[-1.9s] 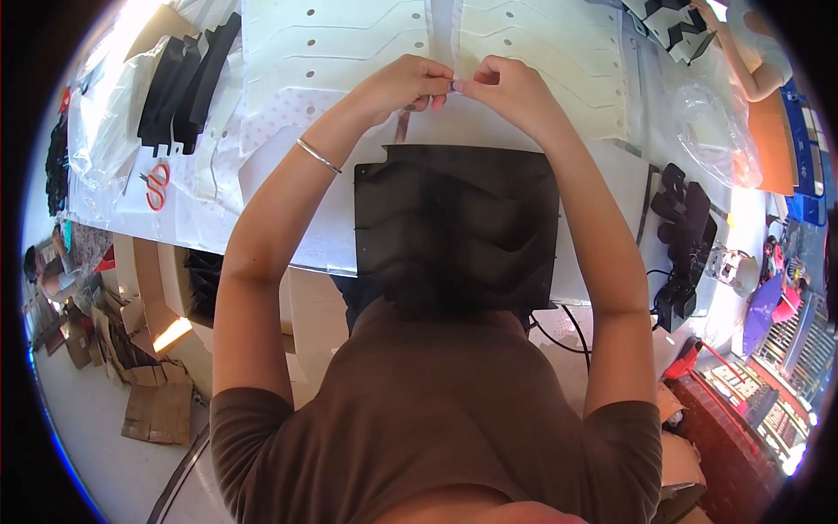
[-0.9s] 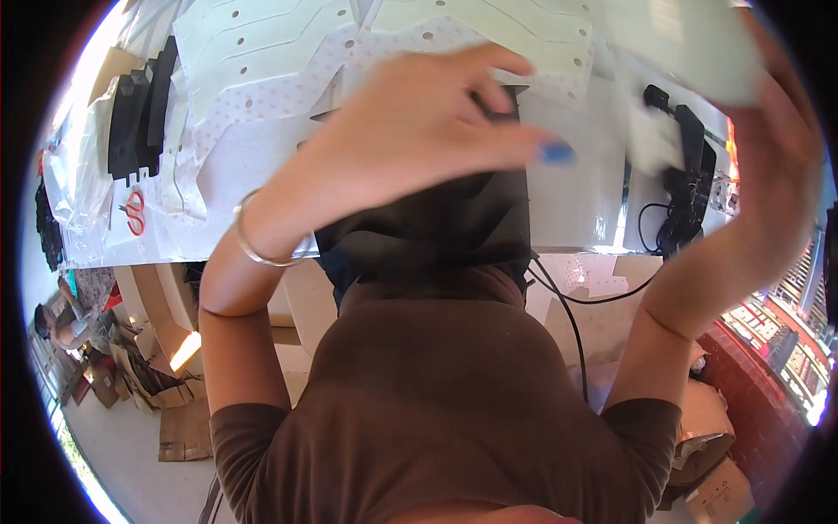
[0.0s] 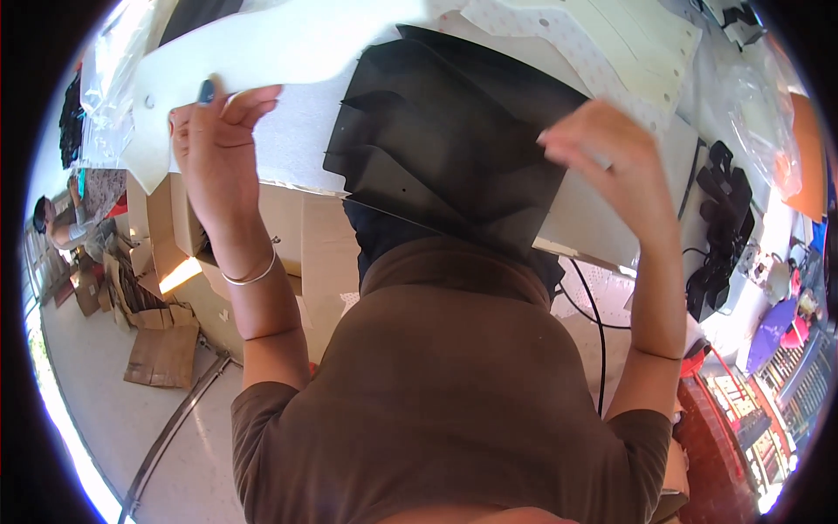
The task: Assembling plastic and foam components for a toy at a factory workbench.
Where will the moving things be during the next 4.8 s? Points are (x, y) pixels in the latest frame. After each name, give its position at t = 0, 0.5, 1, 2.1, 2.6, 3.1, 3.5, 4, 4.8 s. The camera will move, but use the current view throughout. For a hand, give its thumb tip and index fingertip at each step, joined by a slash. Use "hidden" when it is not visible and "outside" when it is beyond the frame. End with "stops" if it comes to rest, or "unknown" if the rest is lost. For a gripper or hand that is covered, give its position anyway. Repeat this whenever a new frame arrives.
black ribbed plastic panel: (452, 141) (452, 141) (444, 155) (377, 139) (447, 158) (453, 165) stops
white foam strip with holes: (255, 52) (158, 168) (304, 84) (166, 142) (289, 71) (337, 92) (388, 101) (424, 169) (341, 96)
left hand: (202, 100)/(222, 101) (136, 233)/(148, 217) (194, 141)/(211, 118) (141, 211)/(146, 199) (181, 143)/(189, 126) (257, 123)/(268, 96) (350, 132)/(354, 114) (436, 208)/(433, 190) (288, 162)/(286, 135)
right hand: (549, 147)/(544, 134) (450, 42)/(444, 39) (482, 200)/(493, 198) (415, 99)/(401, 93) (495, 182)/(502, 171) (616, 144)/(590, 111) (584, 118)/(585, 116) (560, 121)/(569, 119) (535, 165)/(537, 148)

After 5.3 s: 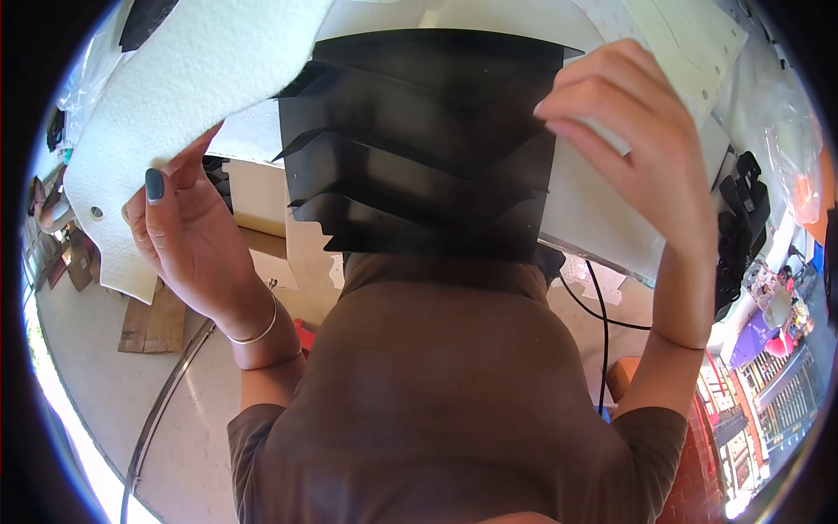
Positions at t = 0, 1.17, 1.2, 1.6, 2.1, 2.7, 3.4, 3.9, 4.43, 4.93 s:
black ribbed plastic panel: (422, 144) (440, 66) (464, 63) (446, 167) (453, 177) stops
white foam strip with holes: (183, 85) (137, 165) (144, 149) (388, 77) (453, 102) (445, 124) (445, 133) (444, 133) (445, 147) (440, 159)
left hand: (163, 191)/(158, 180) (132, 268)/(124, 256) (131, 263)/(121, 249) (340, 147)/(342, 93) (436, 151)/(441, 123) (462, 179)/(458, 163) (476, 178)/(472, 161) (470, 181)/(467, 162) (468, 185)/(473, 159) (464, 195)/(486, 164)
right hand: (566, 131)/(561, 107) (535, 123)/(529, 108) (531, 140)/(535, 133) (502, 226)/(525, 216) (628, 160)/(631, 161) (599, 164)/(612, 162) (595, 167)/(606, 164) (594, 167)/(605, 162) (597, 149)/(611, 147) (597, 133)/(608, 129)

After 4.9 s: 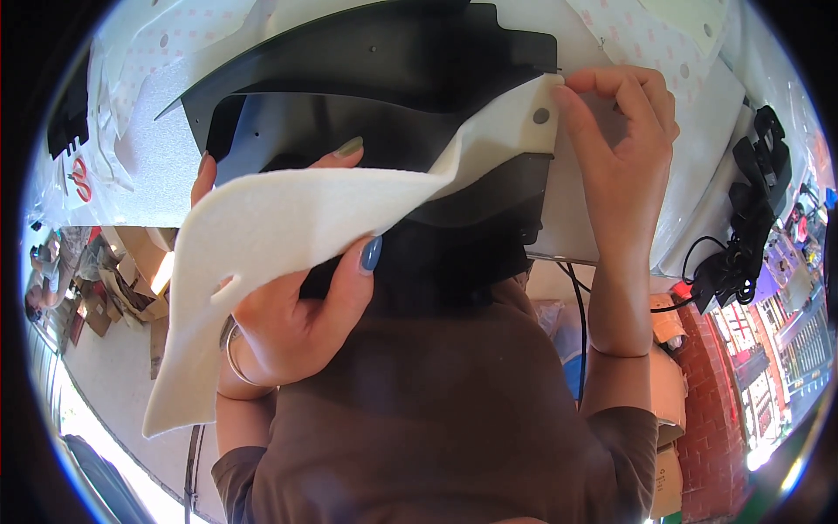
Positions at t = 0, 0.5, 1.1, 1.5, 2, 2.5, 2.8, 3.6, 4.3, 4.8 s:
white foam strip with holes: (321, 212) (325, 201) (334, 144) (329, 129) (306, 131) (296, 98) (276, 99) (258, 112) (248, 117) (242, 123)
left hand: (358, 249)/(375, 203) (342, 236)/(352, 194) (265, 147)/(255, 144) (323, 159)/(300, 140) (289, 262)/(217, 197) (199, 195)/(194, 193) (175, 161)/(170, 152) (220, 173)/(205, 177) (219, 169)/(202, 174) (230, 182)/(209, 170)
right hand: (554, 100)/(570, 92) (554, 80)/(570, 78) (511, 180)/(518, 150) (487, 187)/(489, 139) (461, 210)/(440, 155) (318, 153)/(258, 142) (331, 153)/(255, 124) (336, 146)/(272, 130) (342, 156)/(272, 131) (285, 189)/(291, 143)

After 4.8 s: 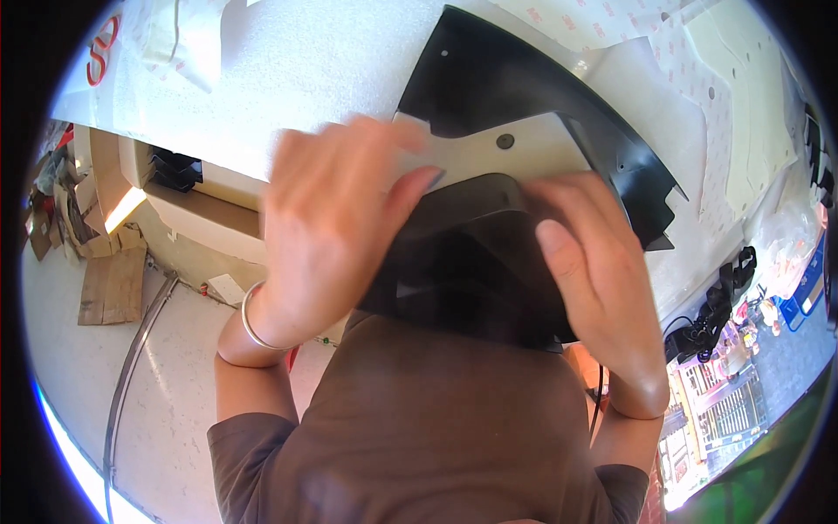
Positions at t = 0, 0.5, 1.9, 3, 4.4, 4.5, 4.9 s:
black ribbed plastic panel: (504, 194) (506, 190) (517, 197) (522, 163) (504, 161) stops
white foam strip with holes: (543, 147) (536, 148) (519, 135) (523, 123) stops
left hand: (413, 167)/(406, 140) (395, 222)/(417, 178) (359, 191)/(358, 155) (535, 187)/(530, 188) outside outside outside
right hand: (543, 231)/(539, 182) (562, 287)/(589, 234) (630, 276)/(630, 241) (768, 182)/(755, 182) outside outside unknown

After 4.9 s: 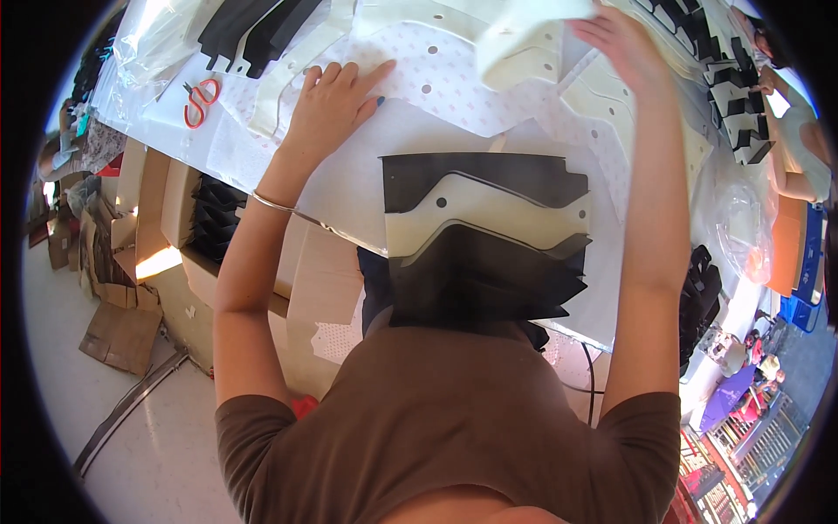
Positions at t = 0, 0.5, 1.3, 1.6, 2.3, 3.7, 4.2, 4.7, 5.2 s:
black ribbed plastic panel: (482, 236) (482, 236) (466, 233) (452, 242) (474, 264) (511, 236) stops
white foam strip with holes: (524, 29) (746, 143) (345, 238) (241, 246) (445, 275) (503, 285) (495, 287) (500, 279) (499, 280)
left hand: (367, 99)/(393, 62) (601, 186)/(594, 145) (324, 251)/(317, 116) (226, 278)/(191, 153) (448, 273)/(444, 154) (496, 285)/(522, 257) (488, 297)/(482, 278) (487, 285)/(488, 278) (495, 283)/(497, 274)
right hand: (607, 11)/(591, 14) (760, 176)/(762, 143) (537, 301)/(544, 291) (491, 245)/(476, 243) (502, 282)/(511, 274) (572, 259)/(583, 256) (577, 259)/(589, 257) (565, 258)/(578, 255) (566, 260)/(578, 256)

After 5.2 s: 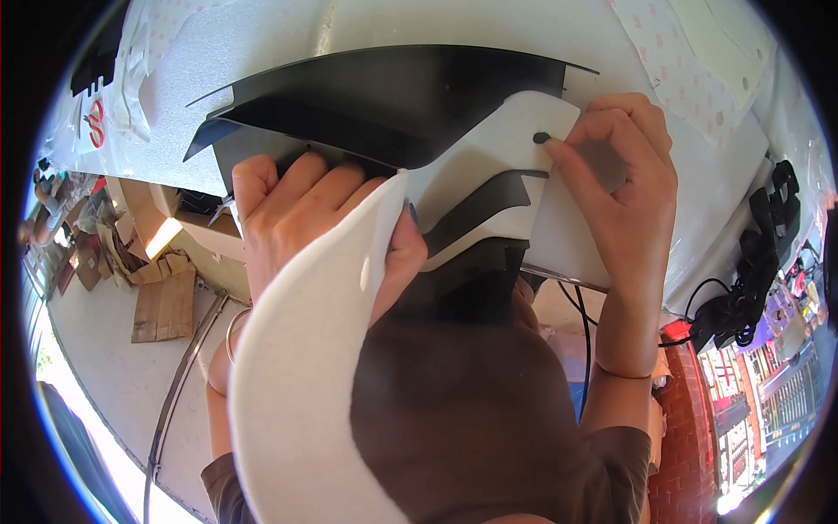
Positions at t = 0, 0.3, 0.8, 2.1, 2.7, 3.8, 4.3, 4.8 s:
white foam strip with holes: (367, 229) (366, 229) (365, 228) (383, 237) (393, 247) (386, 240) (381, 241) (379, 245)
left hand: (388, 221)/(387, 205) (385, 215)/(388, 196) (379, 221)/(382, 207) (374, 218)/(371, 220) (382, 222)/(382, 225) (396, 211)/(391, 211) (407, 212)/(402, 190) (408, 220)/(395, 187)
right hand: (553, 153)/(575, 148) (556, 151)/(575, 145) (552, 152)/(574, 146) (566, 151)/(584, 148) (564, 153)/(582, 147) (558, 145)/(589, 126) (559, 104)/(581, 94) (503, 178)/(499, 144)

